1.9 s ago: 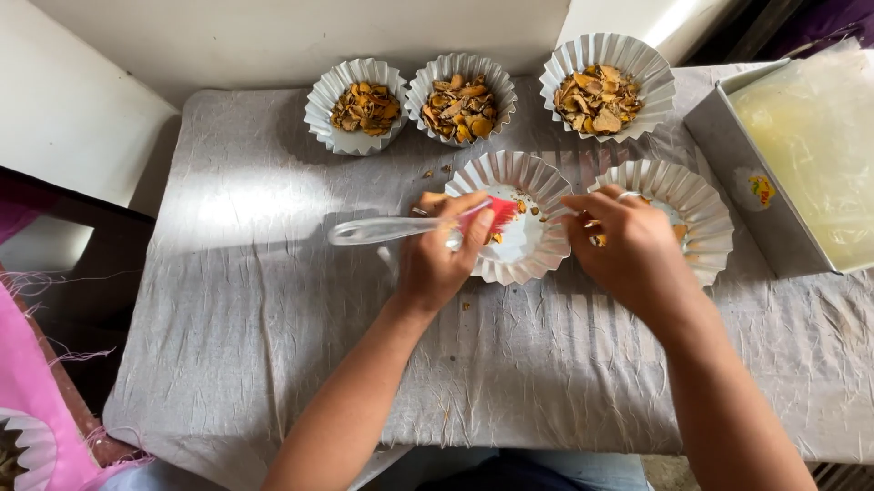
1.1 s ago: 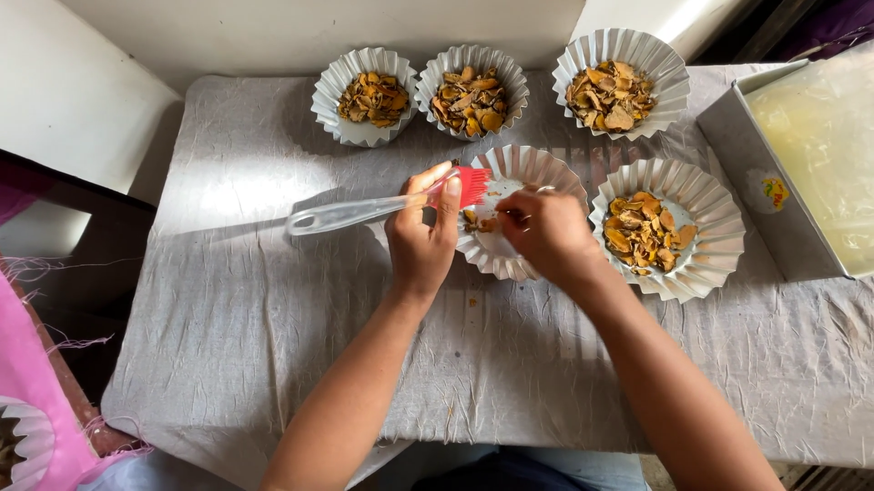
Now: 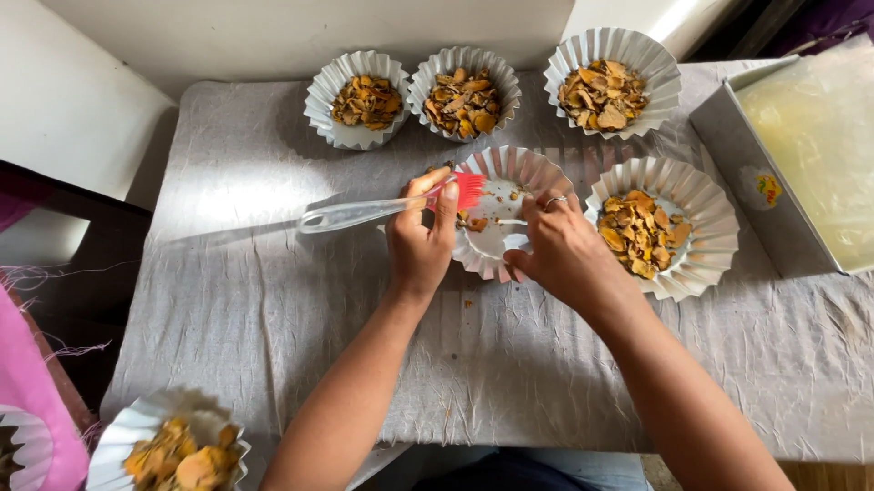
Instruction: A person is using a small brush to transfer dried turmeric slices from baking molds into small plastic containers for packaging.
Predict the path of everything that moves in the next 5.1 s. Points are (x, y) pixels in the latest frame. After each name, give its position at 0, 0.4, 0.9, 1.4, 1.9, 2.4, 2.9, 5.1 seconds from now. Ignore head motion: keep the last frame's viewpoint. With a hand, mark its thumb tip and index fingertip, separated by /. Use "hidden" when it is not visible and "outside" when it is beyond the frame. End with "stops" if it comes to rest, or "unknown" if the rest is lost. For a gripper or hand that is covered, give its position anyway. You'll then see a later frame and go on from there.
red silicone brush with clear handle: (392, 206) (383, 207) (371, 208) (376, 207) (385, 204) (380, 203) (377, 203) (301, 357)
fluted metal mold with crumbs: (511, 213) (503, 212) (518, 212) (517, 217) (523, 216) (508, 215) (512, 217) (700, 394)
fluted metal mold: (169, 450) (169, 450) (169, 450) (169, 450) (169, 450) (169, 450) (169, 450) (222, 352)
left hand: (452, 184)/(448, 172) (446, 184)/(442, 171) (432, 185)/(430, 176) (442, 193)/(441, 177) (448, 187)/(442, 175) (446, 186)/(441, 176) (441, 186)/(436, 179) (301, 368)/(288, 360)
right hand: (509, 251)/(522, 215) (470, 237)/(482, 204) (485, 236)/(488, 238) (632, 183)/(634, 177) (519, 262)/(510, 256) (500, 258)/(504, 231) (476, 236)/(475, 216) (663, 373)/(646, 369)

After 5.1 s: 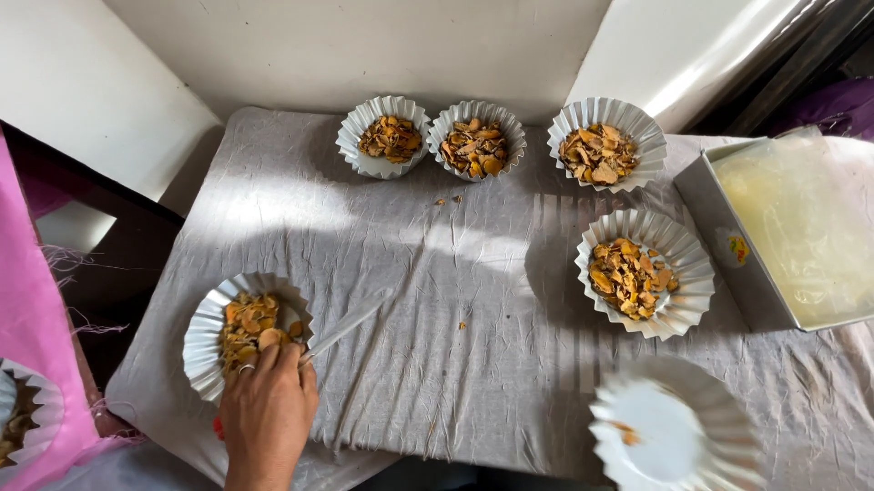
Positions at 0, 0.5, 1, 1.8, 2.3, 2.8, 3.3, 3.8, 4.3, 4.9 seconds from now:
red silicone brush with clear handle: (311, 353) (339, 282) (298, 208) (379, 153) stops
fluted metal mold with crumbs: (677, 434) hidden hidden (858, 439) stops
fluted metal mold: (645, 273) (645, 273) (645, 273) (645, 273) (490, 273) (470, 256) stops
fluted metal mold: (247, 336) (286, 241) (266, 170) (288, 173) stops
small clear plastic bag: hidden hidden hidden hidden (831, 269) (725, 279) (613, 310) (630, 326) (563, 318) (600, 311)
bunch of dried turmeric slices: (630, 277) (630, 277) (630, 277) (630, 277) (492, 278) (470, 261) stops
left hand: (308, 366)/(296, 357) (327, 281)/(322, 272) (286, 202)/(285, 202) (372, 168)/(380, 145) (465, 318)/(475, 316) (485, 332)/(476, 286) (551, 298)/(557, 317) (602, 343)/(614, 329) (527, 338)/(546, 314) (551, 316)/(574, 312)

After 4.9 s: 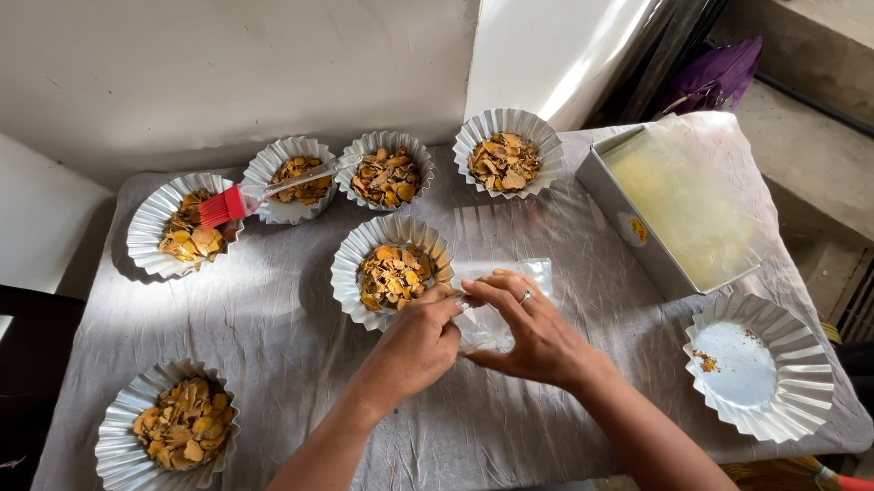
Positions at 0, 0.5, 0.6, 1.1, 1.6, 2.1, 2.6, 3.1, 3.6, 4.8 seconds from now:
fluted metal mold: (392, 271) (385, 273) (385, 274) (426, 273) stops
small clear plastic bag: (500, 303) (524, 271) (518, 271) (508, 270) (510, 261) (504, 272) (505, 270) (496, 272) (501, 272) (508, 266)
bunch of dried turmeric slices: (397, 277) (389, 274) (390, 275) (428, 278) (448, 283) (454, 288) (442, 274) (452, 258) (439, 265) (447, 274)
left hand: (454, 319)/(478, 309) (433, 319)/(413, 304) (442, 331)/(428, 307) (456, 332)/(470, 316) (424, 298)/(433, 265) (428, 284)/(433, 271) (431, 274)/(437, 259) (456, 249)/(457, 241) (476, 279)/(491, 284) (439, 289)/(431, 269)
right hand: (471, 348)/(466, 280) (487, 310)/(498, 234) (480, 314)/(488, 235) (479, 309)/(487, 234) (490, 295)/(498, 218) (483, 305)/(484, 226) (469, 308)/(476, 225) (458, 309)/(474, 225) (468, 315)/(484, 225) (480, 311)/(491, 230)

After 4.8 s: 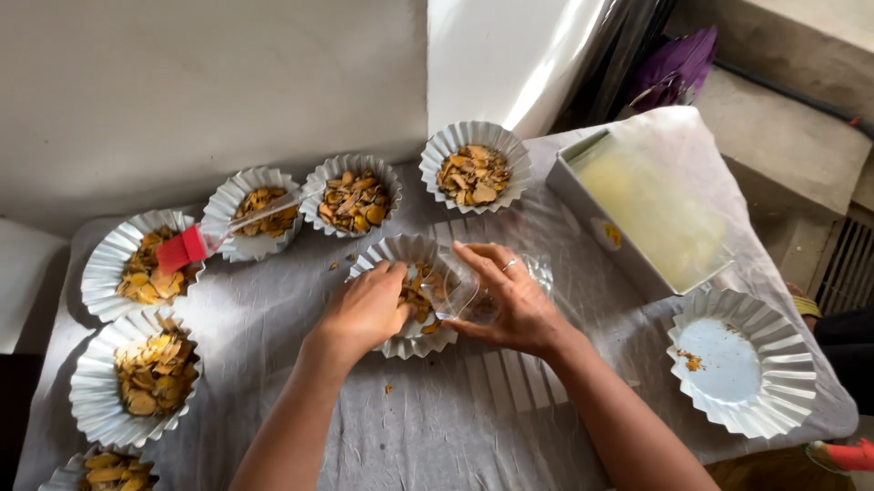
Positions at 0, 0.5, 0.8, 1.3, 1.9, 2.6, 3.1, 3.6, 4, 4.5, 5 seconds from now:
small clear plastic bag: (474, 286) (473, 293) (470, 294) (463, 294) (465, 293) (477, 298) (500, 272) (478, 284) (474, 292) (465, 299) (458, 303)
bunch of dried turmeric slices: (419, 296) (399, 288) (405, 284) (422, 287) (440, 297) (470, 311) (500, 272) (475, 285) (471, 299) (459, 309) (452, 311)
left hand: (409, 314)/(400, 294) (408, 288)/(401, 279) (427, 289)/(414, 257) (419, 287)/(419, 254) (451, 320)/(445, 286) (451, 326)/(477, 310) (423, 318)/(431, 294) (394, 332)/(408, 303) (398, 313)/(407, 303) (400, 309)/(408, 288) (421, 304)/(416, 280)
right hand: (450, 333)/(453, 252) (441, 337)/(451, 249) (434, 337)/(446, 252) (432, 334)/(451, 248) (439, 329)/(467, 243) (444, 335)/(461, 251) (472, 301)/(506, 216) (457, 321)/(475, 235) (447, 332)/(454, 246) (436, 336)/(447, 249) (420, 345)/(438, 254)

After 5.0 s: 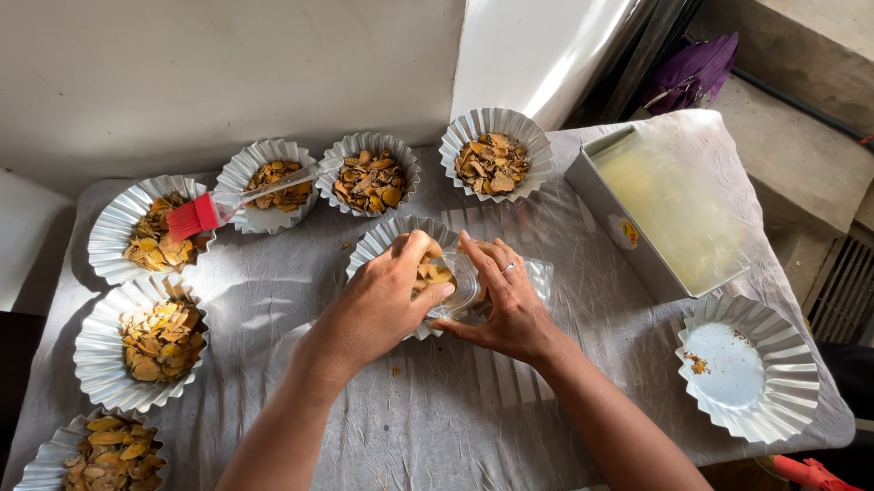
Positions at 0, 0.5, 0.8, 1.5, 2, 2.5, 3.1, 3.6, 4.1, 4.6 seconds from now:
small clear plastic bag: (478, 285) (482, 284) (479, 281) (500, 262) (481, 277) (483, 274) (472, 277) (492, 262) stops
bunch of dried turmeric slices: (471, 293) (475, 294) (465, 288) (487, 262) (461, 278) (464, 272) (458, 271) (480, 255) stops
left hand: (443, 283)/(440, 258) (415, 295)/(444, 291) (426, 280)/(465, 278) (414, 299)/(421, 281) (409, 297)/(419, 290) (404, 277)/(413, 280) (427, 264)/(449, 248) (403, 297)/(419, 280) (397, 282)/(414, 267) (423, 290)/(426, 282)
right hand: (435, 325)/(461, 234) (437, 322)/(460, 235) (446, 313)/(469, 231) (467, 297)/(496, 221) (451, 311)/(466, 233) (456, 309)/(470, 230) (446, 313)/(467, 231) (463, 291)/(496, 214) stops

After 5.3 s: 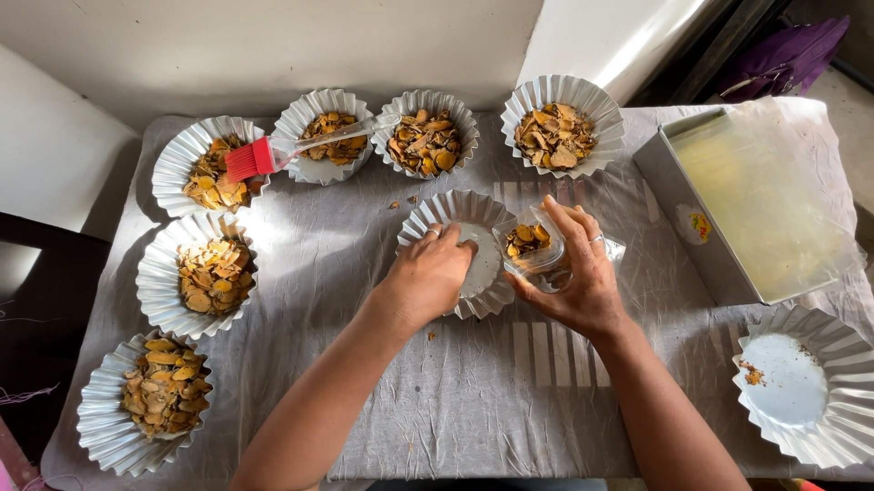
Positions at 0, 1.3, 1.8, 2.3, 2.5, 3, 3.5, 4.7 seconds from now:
small clear plastic bag: (546, 251) (536, 258) (534, 255) (540, 239) (520, 190) (525, 176) (528, 188) (534, 350)
bunch of dried turmeric slices: (529, 241) (520, 252) (529, 252) (532, 239) (520, 198) (516, 180) (521, 192) (534, 366)
left hand: (456, 275)/(460, 257) (495, 246)/(511, 239) (523, 290)/(521, 273) (517, 257)/(521, 258) (490, 211)/(491, 213) (487, 210)/(487, 209) (484, 215)/(481, 223) (517, 308)/(508, 304)
right hand: (510, 279)/(548, 200) (500, 290)/(537, 208) (500, 291)/(559, 202) (502, 301)/(605, 184) (607, 220)/(638, 170) (580, 221)/(571, 208) (576, 230)/(573, 240) (526, 302)/(521, 309)

